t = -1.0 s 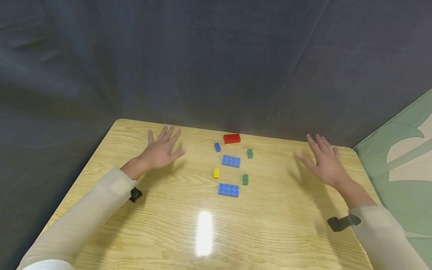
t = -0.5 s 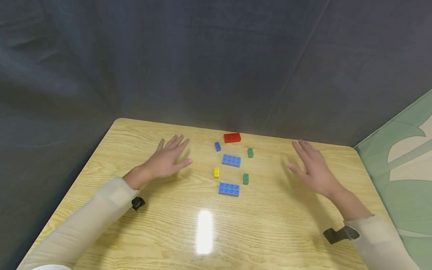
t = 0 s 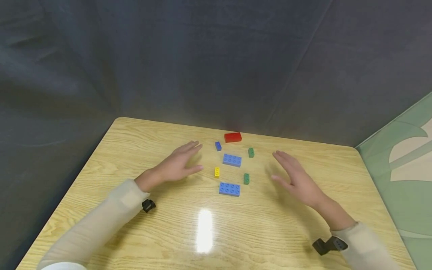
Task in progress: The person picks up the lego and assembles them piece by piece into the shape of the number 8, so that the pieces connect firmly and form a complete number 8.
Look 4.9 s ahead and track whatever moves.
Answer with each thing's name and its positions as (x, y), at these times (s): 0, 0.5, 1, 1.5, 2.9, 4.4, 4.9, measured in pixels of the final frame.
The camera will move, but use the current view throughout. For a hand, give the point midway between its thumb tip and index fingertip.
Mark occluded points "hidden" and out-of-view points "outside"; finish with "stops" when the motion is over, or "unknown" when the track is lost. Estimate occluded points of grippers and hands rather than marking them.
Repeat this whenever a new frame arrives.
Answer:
small yellow lego brick: (217, 173) (217, 173) (217, 173) (217, 173) (217, 173) (223, 184) (223, 185)
left hand: (207, 156) (218, 162) (223, 170) (223, 173) (223, 173) (229, 187) (229, 187)
right hand: (277, 165) (259, 179) (247, 189) (240, 189) stops

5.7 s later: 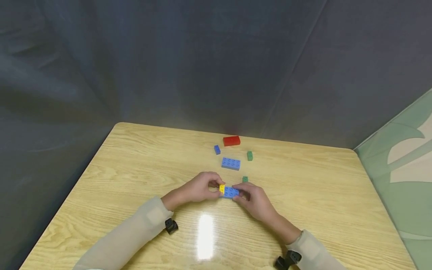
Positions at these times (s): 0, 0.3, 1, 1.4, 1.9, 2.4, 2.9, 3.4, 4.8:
right hand: (238, 193) (237, 193) (238, 194) (237, 193) (238, 192) (247, 182) (248, 181) (247, 182) (244, 186)

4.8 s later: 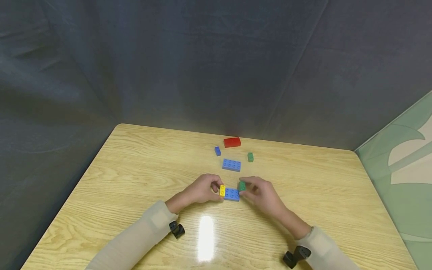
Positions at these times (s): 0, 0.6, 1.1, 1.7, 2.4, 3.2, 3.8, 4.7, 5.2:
left hand: (228, 195) (228, 195) (228, 195) (228, 195) (228, 196) (228, 195) (230, 193) (233, 167) (237, 162)
right hand: (245, 187) (241, 192) (240, 194) stops

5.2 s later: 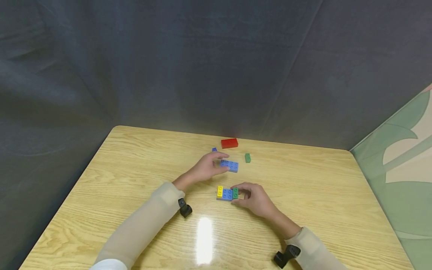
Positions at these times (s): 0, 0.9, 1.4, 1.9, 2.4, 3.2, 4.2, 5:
large blue lego brick: (229, 166) (229, 166) (229, 166) (229, 166) (228, 165) (229, 171) (229, 187) (229, 189)
left hand: (234, 163) (232, 165) (232, 165) (232, 166) (231, 165) (232, 171) (232, 187) (231, 190)

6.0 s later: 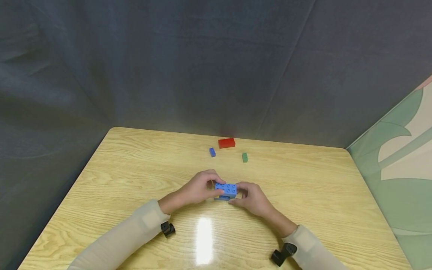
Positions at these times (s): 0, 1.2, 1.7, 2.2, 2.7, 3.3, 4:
right hand: (234, 197) (234, 196) (234, 197) (234, 197) (235, 192) (249, 170) (251, 156)

